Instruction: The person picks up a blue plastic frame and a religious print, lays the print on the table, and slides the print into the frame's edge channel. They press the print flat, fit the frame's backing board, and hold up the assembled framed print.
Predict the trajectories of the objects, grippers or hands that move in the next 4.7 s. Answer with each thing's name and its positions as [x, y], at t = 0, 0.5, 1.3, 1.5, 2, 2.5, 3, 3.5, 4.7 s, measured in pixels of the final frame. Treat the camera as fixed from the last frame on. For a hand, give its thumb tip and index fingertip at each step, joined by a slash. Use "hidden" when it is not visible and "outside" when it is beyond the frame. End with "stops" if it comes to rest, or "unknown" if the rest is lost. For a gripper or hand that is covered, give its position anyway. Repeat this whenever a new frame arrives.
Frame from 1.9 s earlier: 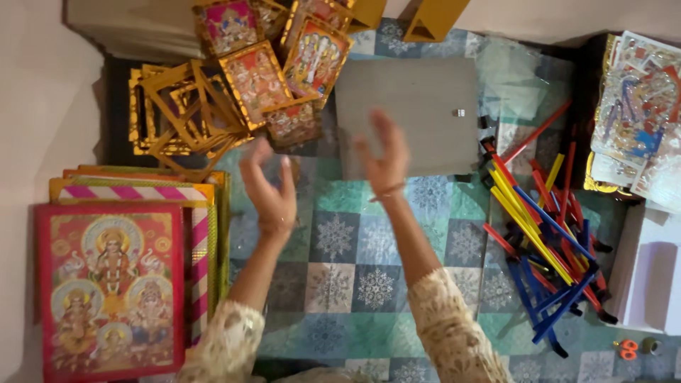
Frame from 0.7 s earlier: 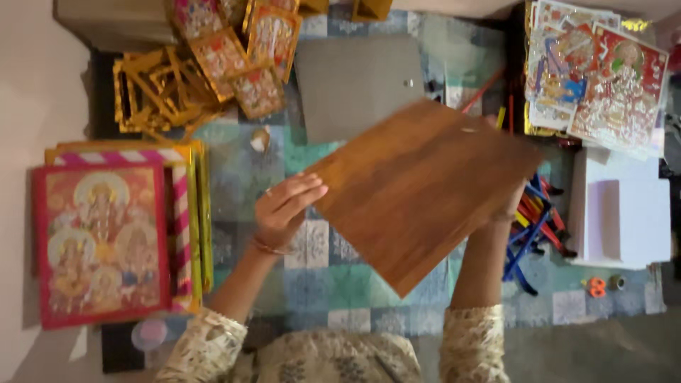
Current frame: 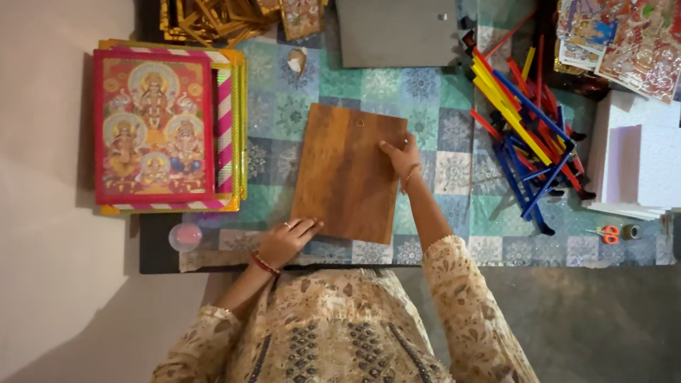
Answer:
grey and wood-grain backing board: [349, 173] [359, 140] [337, 130] [352, 125] [418, 194] [349, 165] [336, 166] stops
stack of small white foam sheets: [660, 167] [660, 167] [660, 167] [660, 167] [660, 167] [660, 167] [660, 167] [660, 167] [680, 160]
left hand: [304, 236]/[319, 222] [282, 212]/[277, 204] [299, 207]/[289, 195] [273, 187]/[261, 168] [307, 236]/[312, 228] [298, 214]/[292, 204] [283, 228]/[270, 218] [279, 236]/[262, 228] [275, 233]/[261, 223]
right hand: [379, 136]/[400, 122] [452, 153]/[441, 134] [407, 170]/[408, 157] [425, 158]/[430, 142] [445, 136]/[440, 121] [403, 143]/[415, 131] [581, 169]/[605, 170] [583, 171]/[613, 164] [618, 175]/[624, 167]

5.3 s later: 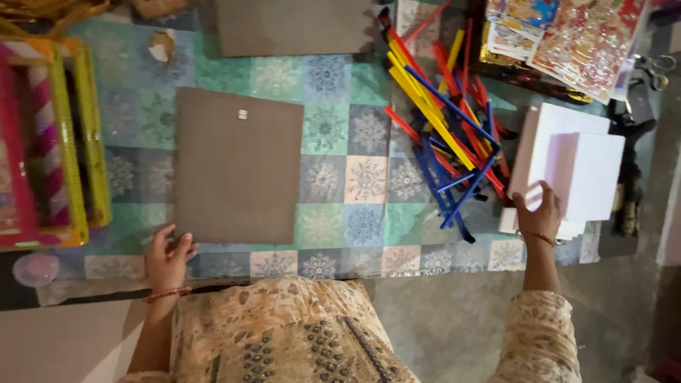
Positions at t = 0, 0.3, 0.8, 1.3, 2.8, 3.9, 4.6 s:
white foam sheet: hidden hidden hidden hidden [479, 194] [509, 180] [260, 165]
white foam sheet with a dent: [548, 160] [549, 163] [614, 147] [501, 126] [494, 89] [450, 82] [452, 101]
left hand: [187, 236]/[175, 224] [183, 237]/[171, 226] [181, 236]/[169, 225] [188, 232]/[159, 218] [417, 115]/[408, 91] [408, 114]/[394, 78] [218, 176]/[207, 150]
right hand: [515, 196]/[542, 182] [521, 193]/[535, 178] [630, 194]/[642, 170] [550, 193]/[556, 179] [571, 188]/[581, 181] [515, 234]/[529, 228] [310, 196]/[331, 164]

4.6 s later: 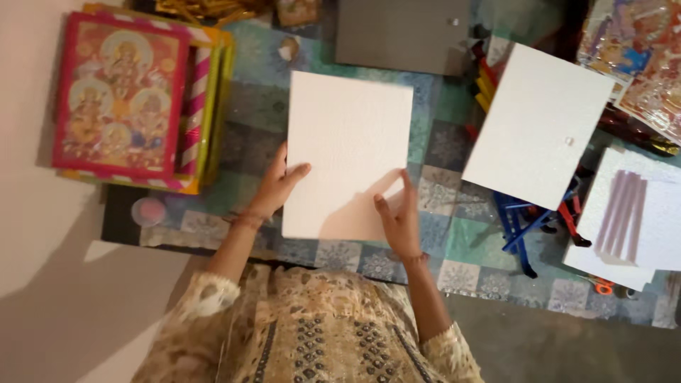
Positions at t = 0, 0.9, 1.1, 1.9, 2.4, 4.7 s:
white foam sheet: [348, 156] [323, 156] [323, 152] [322, 144] [339, 131] [339, 131]
red religious print: [654, 80] [654, 80] [654, 80] [654, 80] [654, 80] [395, 127]
left hand: [307, 160]/[300, 138] [300, 163]/[285, 138] [302, 162]/[286, 137] [302, 156]/[285, 131] [330, 173]/[321, 141] [339, 183]/[344, 164]
right hand: [382, 195]/[407, 169] [359, 196]/[386, 183] [365, 189]/[388, 175] [367, 182]/[387, 167] [397, 178]/[414, 162] [461, 199]/[465, 189]

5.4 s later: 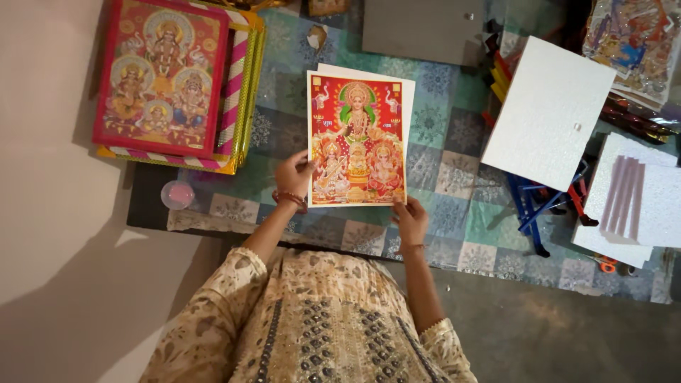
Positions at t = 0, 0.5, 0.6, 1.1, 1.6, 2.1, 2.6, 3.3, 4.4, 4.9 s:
white foam sheet with a dent: [548, 114] [548, 114] [548, 114] [548, 114] [548, 114] [548, 115] outside [655, 203] stops
blue L-shaped plastic frame piece: [544, 205] [544, 205] [544, 205] [544, 205] [544, 205] [544, 205] [544, 205] [544, 205] [424, 73] [295, 87]
left hand: [319, 156]/[313, 144] [314, 151]/[311, 132] [313, 151]/[310, 131] [312, 149]/[304, 124] [319, 153]/[307, 126] [301, 162]/[276, 138] [309, 171]/[286, 146] [308, 170]/[285, 146] [258, 133]/[253, 107] [294, 150]/[290, 130]
right hand: [397, 195]/[398, 192] [399, 197]/[401, 193] [398, 196]/[402, 192] [397, 191]/[411, 180] [391, 185]/[403, 168] [491, 156]/[480, 159] [649, 221]/[643, 222] [566, 208]/[562, 217] [470, 134]/[477, 126] [364, 83]/[365, 77]

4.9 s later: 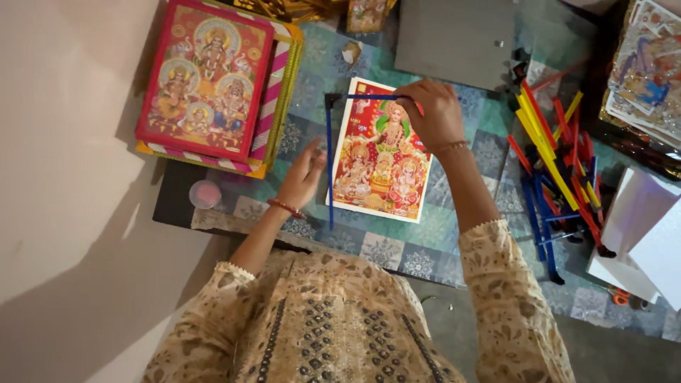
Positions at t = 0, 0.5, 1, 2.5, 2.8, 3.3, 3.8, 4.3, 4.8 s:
red religious print: [383, 152] [383, 152] [383, 152] [390, 177] [385, 174] [389, 167] [392, 160] stops
blue L-shaped plastic frame piece: [333, 100] [363, 68] [354, 65] [353, 76] [357, 82] [359, 83] [356, 83] [344, 86] [294, 83]
left hand: [322, 159]/[319, 139] [331, 147]/[333, 141] [334, 138]/[330, 126] [329, 163]/[326, 141] [331, 172]/[332, 149] [331, 173]/[333, 152] [336, 170]/[324, 144] [311, 179]/[306, 151] [289, 185]/[281, 164]
right hand: [400, 101]/[401, 96] [419, 89]/[421, 85] [426, 153]/[447, 145] [423, 182]/[433, 175] [421, 177]/[426, 169] [424, 170]/[430, 162] [418, 166]/[425, 164] [523, 180]/[530, 174] [654, 151]/[641, 150]

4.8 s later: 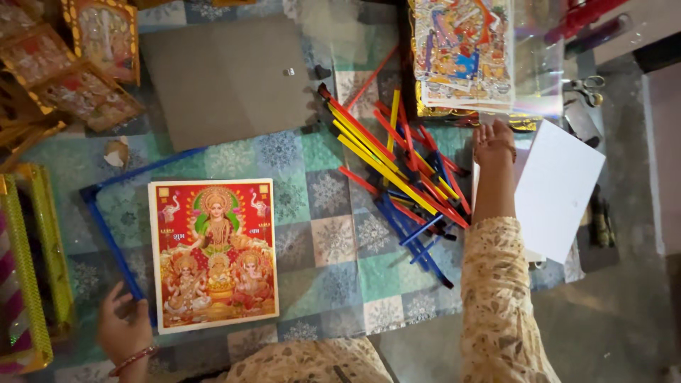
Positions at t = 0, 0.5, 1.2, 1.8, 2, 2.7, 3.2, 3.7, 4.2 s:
clear plastic sheet: [532, 69] [534, 66] [541, 74] [571, 294] [410, 240] [197, 269] [218, 249] [227, 240] [228, 240]
left hand: [143, 301]/[121, 285] [144, 298]/[121, 287] [148, 294]/[122, 284] [227, 297]/[204, 264] [276, 299]/[264, 256] [162, 282]/[139, 237] [181, 258]/[165, 217] [183, 249]/[168, 217] [181, 246]/[166, 217]
right hand: [501, 110]/[492, 111] [504, 103]/[502, 109] [611, 110]/[602, 108] [552, 311]/[552, 307] [429, 321]/[435, 310] [343, 274]/[337, 266] [305, 265]/[308, 249] [300, 269]/[304, 258] [298, 269]/[301, 257]

